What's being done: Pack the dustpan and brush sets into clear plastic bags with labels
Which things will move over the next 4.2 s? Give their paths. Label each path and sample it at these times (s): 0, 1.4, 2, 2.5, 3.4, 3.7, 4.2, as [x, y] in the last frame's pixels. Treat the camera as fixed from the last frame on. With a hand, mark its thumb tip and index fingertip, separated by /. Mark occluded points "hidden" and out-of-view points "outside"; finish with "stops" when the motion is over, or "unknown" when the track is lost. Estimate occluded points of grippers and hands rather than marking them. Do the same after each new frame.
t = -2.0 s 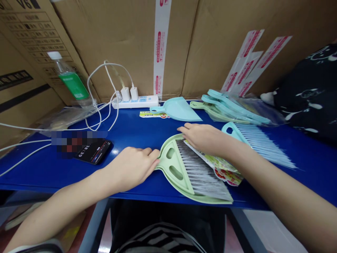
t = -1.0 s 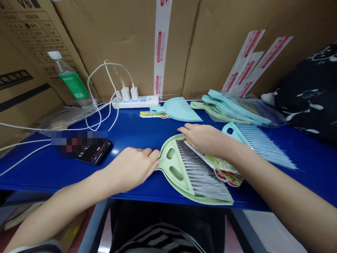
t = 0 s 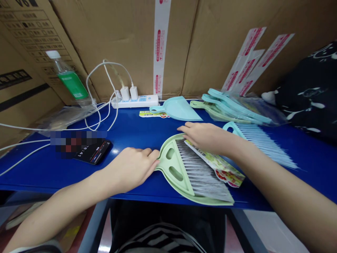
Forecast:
yellow-green label card: [217, 164] [203, 163] [205, 168] [202, 168] [201, 167] stops
clear plastic bag: [65, 118] [65, 118] [65, 118] [65, 118] [53, 122] [58, 118] [74, 125]
left hand: [157, 162]/[150, 164] [156, 160]/[151, 164] [106, 120]/[107, 125] [81, 125]/[86, 124] [86, 128]/[85, 126] [89, 126]/[89, 126] [96, 121]/[101, 122]
right hand: [186, 135]/[179, 134] [185, 146]/[188, 141] [194, 169]/[173, 134] [187, 166]/[174, 131] [184, 159]/[175, 131] [184, 158]/[175, 131] [185, 156]/[175, 132]

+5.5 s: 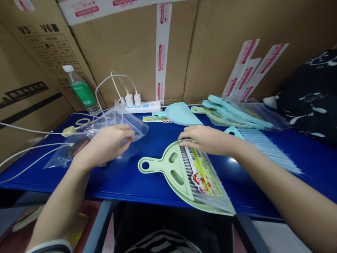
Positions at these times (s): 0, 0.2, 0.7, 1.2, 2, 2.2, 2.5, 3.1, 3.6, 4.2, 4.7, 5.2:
green dustpan and brush set: [190, 176] [190, 176] [193, 165] [192, 166] [191, 164] [187, 169] [181, 163] [180, 164] [187, 164] [185, 166] [187, 169] [180, 164]
yellow-green label card: [203, 171] [204, 173] [207, 160] [204, 161] [201, 160] [197, 167] [191, 160] [188, 161] [196, 158] [194, 163] [198, 165] [190, 161]
clear plastic bag: [113, 126] [120, 133] [128, 142] [133, 154] [144, 153] [146, 154] [145, 155] [144, 156] [143, 152] [141, 154] [143, 157] [145, 158]
left hand: [127, 141]/[131, 144] [130, 151]/[132, 156] [127, 174]/[133, 173] [141, 172]/[149, 171] [146, 155]/[144, 158] [148, 151]/[149, 152] [153, 155]/[154, 154] [142, 140]/[143, 143] [121, 139]/[126, 141] [119, 137]/[124, 140] [123, 140]/[127, 145] [130, 138]/[132, 142]
right hand: [179, 144]/[179, 147] [179, 141]/[182, 148] [186, 131]/[186, 140] [189, 135]/[192, 142] [190, 131]/[192, 140] [185, 134]/[186, 142] [183, 133]/[183, 140] [180, 133]/[179, 140] [186, 132]/[187, 140] [182, 134]/[184, 140] [182, 136]/[185, 142] [181, 133]/[183, 137]

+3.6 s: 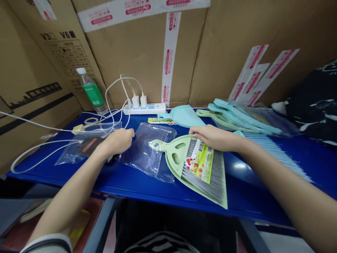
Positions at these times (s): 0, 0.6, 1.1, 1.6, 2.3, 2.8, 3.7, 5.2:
green dustpan and brush set: [192, 165] [189, 167] [192, 170] [184, 165] [178, 162] [176, 162] [173, 149] [163, 147]
yellow-green label card: [200, 160] [198, 164] [203, 167] [195, 162] [188, 162] [187, 161] [184, 145] [178, 143]
clear plastic bag: [148, 151] [146, 153] [148, 156] [151, 157] [154, 155] [153, 154] [156, 146] [165, 148]
left hand: [128, 138]/[132, 140] [126, 136]/[130, 139] [130, 139]/[133, 144] [137, 138]/[138, 142] [142, 138]/[141, 137] [146, 138]/[144, 135] [140, 136]/[142, 133] [128, 136]/[132, 141]
right hand: [191, 134]/[192, 142] [187, 135]/[189, 141] [188, 137]/[190, 143] [186, 135]/[188, 138] [184, 135]/[187, 135] [181, 134]/[180, 133] [188, 122]/[176, 129] [184, 142]/[179, 127]

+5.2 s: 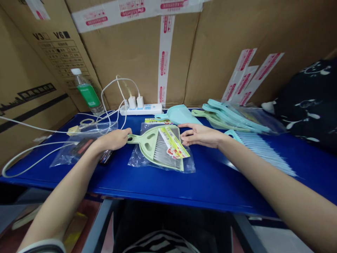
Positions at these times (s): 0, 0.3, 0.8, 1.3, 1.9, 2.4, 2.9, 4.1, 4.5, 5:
green dustpan and brush set: [159, 147] [156, 147] [155, 147] [156, 148] [156, 148] [155, 148] [156, 147] [156, 153] [158, 155] [159, 155]
yellow-green label card: [174, 143] [172, 143] [170, 145] [171, 145] [171, 145] [164, 144] [164, 144] [166, 150] [167, 152] [168, 153]
clear plastic bag: [162, 148] [163, 150] [161, 151] [162, 151] [162, 151] [162, 151] [162, 151] [164, 158] [165, 160] [166, 162]
left hand: [125, 137]/[129, 142] [121, 137]/[126, 140] [120, 136]/[126, 140] [120, 137]/[126, 139] [122, 136]/[126, 139] [122, 136]/[126, 138] [121, 137]/[126, 139] [125, 138]/[133, 140] [128, 132]/[131, 133] [136, 132]/[135, 135]
right hand: [179, 142]/[175, 127] [184, 142]/[177, 129] [180, 147]/[175, 143] [181, 148]/[174, 142] [174, 146]/[165, 137] [168, 147]/[166, 140] [183, 141]/[179, 140] [192, 136]/[190, 141] [193, 140]/[188, 143] [191, 135]/[184, 136]

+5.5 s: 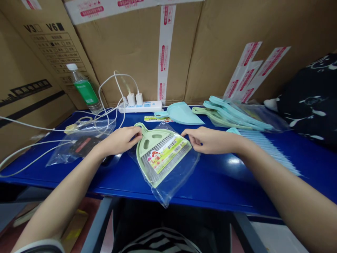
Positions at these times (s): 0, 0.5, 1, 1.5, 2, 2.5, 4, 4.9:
green dustpan and brush set: [160, 151] [163, 150] [164, 149] [166, 149] [168, 147] stops
clear plastic bag: [165, 161] [166, 158] [168, 157] [169, 156] [171, 154] [171, 154] [172, 149] [170, 148]
left hand: [141, 136]/[139, 141] [144, 135]/[146, 132] [145, 139]/[136, 146] [144, 139]/[142, 143] [145, 135]/[146, 138] [145, 137]/[146, 139] [150, 162]/[154, 167] [154, 160]/[147, 162]
right hand: [194, 145]/[181, 143] [185, 142]/[174, 132] [186, 147]/[173, 130] [191, 151]/[175, 141] [192, 147]/[175, 138] [191, 149]/[178, 139] [180, 156]/[173, 141] [189, 159]/[189, 167]

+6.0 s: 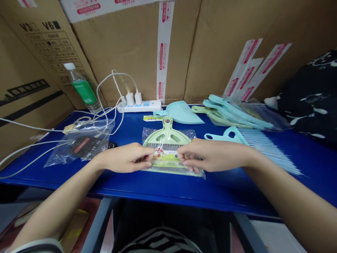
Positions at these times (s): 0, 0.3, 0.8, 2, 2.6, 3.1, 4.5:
left hand: [152, 164]/[145, 166] [152, 171]/[154, 171] [153, 171]/[154, 178] [154, 158]/[150, 163] [145, 154]/[155, 157] [150, 156]/[166, 158] [143, 152]/[156, 159]
right hand: [188, 163]/[190, 169] [185, 170]/[180, 173] [184, 174]/[178, 176] [192, 160]/[182, 164] [191, 155]/[184, 156] [195, 156]/[187, 157] [187, 155]/[188, 152]

